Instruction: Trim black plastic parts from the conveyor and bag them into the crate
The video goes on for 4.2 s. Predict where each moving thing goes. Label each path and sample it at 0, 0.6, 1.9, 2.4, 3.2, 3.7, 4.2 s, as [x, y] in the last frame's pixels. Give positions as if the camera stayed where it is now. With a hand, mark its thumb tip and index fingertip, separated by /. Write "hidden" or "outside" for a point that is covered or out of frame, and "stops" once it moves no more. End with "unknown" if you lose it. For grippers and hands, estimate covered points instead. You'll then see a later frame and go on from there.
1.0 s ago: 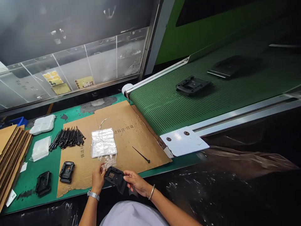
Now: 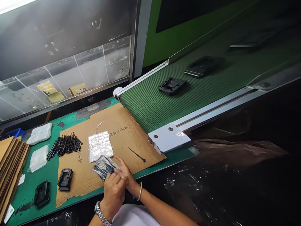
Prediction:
black plastic part: [104, 168] [109, 167] outside hidden hidden hidden hidden
clear plastic bag: [107, 168] [115, 173] outside hidden hidden hidden hidden
left hand: [124, 182]/[128, 180] [108, 162]/[109, 162] unknown
right hand: [114, 168]/[115, 158] [130, 178]/[128, 187] [231, 218]/[221, 215] unknown

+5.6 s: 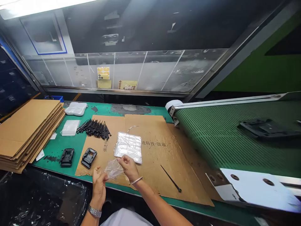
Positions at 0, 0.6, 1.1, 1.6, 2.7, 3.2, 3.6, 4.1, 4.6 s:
black plastic part: [88, 158] [88, 158] [102, 164] [119, 172] [121, 167] [105, 188] [98, 207] [47, 224] [59, 218]
clear plastic bag: [113, 169] [84, 180] [88, 167] [113, 167] [130, 176] [112, 191] [100, 209] [47, 224] [59, 218]
left hand: [106, 169]/[102, 166] [73, 173]/[75, 172] [79, 162]/[79, 167] [107, 168]/[109, 169] [136, 187]/[130, 174] [103, 184]/[102, 181] [93, 199]/[96, 202] [51, 218]/[49, 221] [61, 207]/[60, 209]
right hand: [115, 158]/[121, 165] [93, 161]/[95, 163] unknown

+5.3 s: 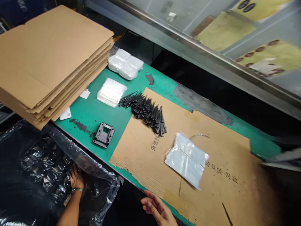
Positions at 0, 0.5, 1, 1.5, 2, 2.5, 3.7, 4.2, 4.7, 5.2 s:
black plastic part: [103, 135] [103, 135] [103, 135] [103, 135] [103, 135] [103, 135] [103, 135] [105, 133] outside [181, 210]
clear plastic bag: hidden hidden hidden outside outside outside [115, 185] [115, 180] [183, 170] [181, 203]
right hand: [147, 200]/[142, 192] [178, 164]/[178, 163] [189, 161]/[187, 166] outside/[251, 198] outside outside [115, 184]/[117, 183] [107, 138]/[112, 143] outside outside/[185, 216]

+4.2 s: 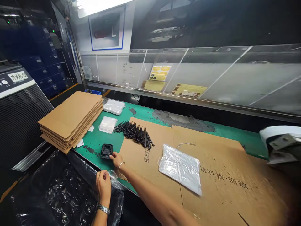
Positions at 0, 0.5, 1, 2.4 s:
black plastic part: [107, 151] [170, 192] [174, 210] [145, 200]
clear plastic bag: [115, 181] [153, 164] [169, 199] [155, 209]
left hand: [106, 173]/[108, 172] [149, 164]/[148, 162] [163, 202]/[159, 192] [145, 195]/[143, 192]
right hand: [108, 154]/[112, 157] [188, 197]/[177, 194] [187, 219]/[181, 217] outside

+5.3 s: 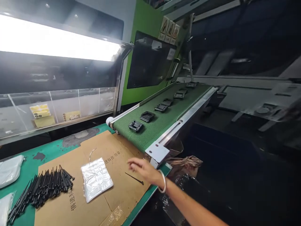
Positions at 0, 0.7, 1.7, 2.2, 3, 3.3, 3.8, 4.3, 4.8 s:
black plastic part: [136, 126] [136, 142] [119, 199] [118, 198] [127, 210] [131, 209] [129, 207] [136, 213] [139, 223]
thin black trimming stick: [135, 178] [135, 178] [129, 180] [136, 203] [135, 196] [133, 196] [137, 202] [130, 183] [139, 200]
right hand: [131, 165]/[126, 164] [143, 148]/[141, 148] [135, 178]/[134, 188] [138, 196]/[142, 207] [138, 188]/[140, 198] [137, 195]/[141, 203] [141, 195]/[144, 206] [134, 180]/[138, 190] [141, 195]/[146, 205]

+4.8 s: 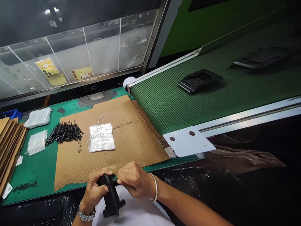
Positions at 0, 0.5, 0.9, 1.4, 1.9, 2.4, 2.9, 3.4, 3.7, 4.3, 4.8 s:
black plastic part: [111, 196] [109, 189] [102, 175] [104, 182] [103, 179] [99, 195] [95, 180] [103, 169] [117, 161] [117, 155] [117, 155]
thin black trimming stick: [116, 181] [114, 182] [112, 183] [109, 172] [111, 174] [111, 161] [136, 148] [138, 150] stops
left hand: [110, 188]/[107, 175] [110, 182]/[107, 169] [101, 161]/[108, 159] [102, 166]/[103, 159] [99, 164]/[97, 156] [100, 172]/[109, 163] [100, 173]/[106, 166] [105, 167]/[105, 167] [103, 171]/[102, 170] [91, 148]/[91, 147] [92, 147]/[89, 144]
right hand: [119, 181]/[125, 188] [117, 199]/[115, 188] [112, 195]/[112, 187] [109, 175]/[115, 179] [113, 175]/[117, 184] [115, 158]/[120, 168] [137, 149]/[136, 150] [106, 182]/[104, 164] [115, 153]/[114, 154] [96, 145]/[97, 145] [91, 130]/[94, 135]

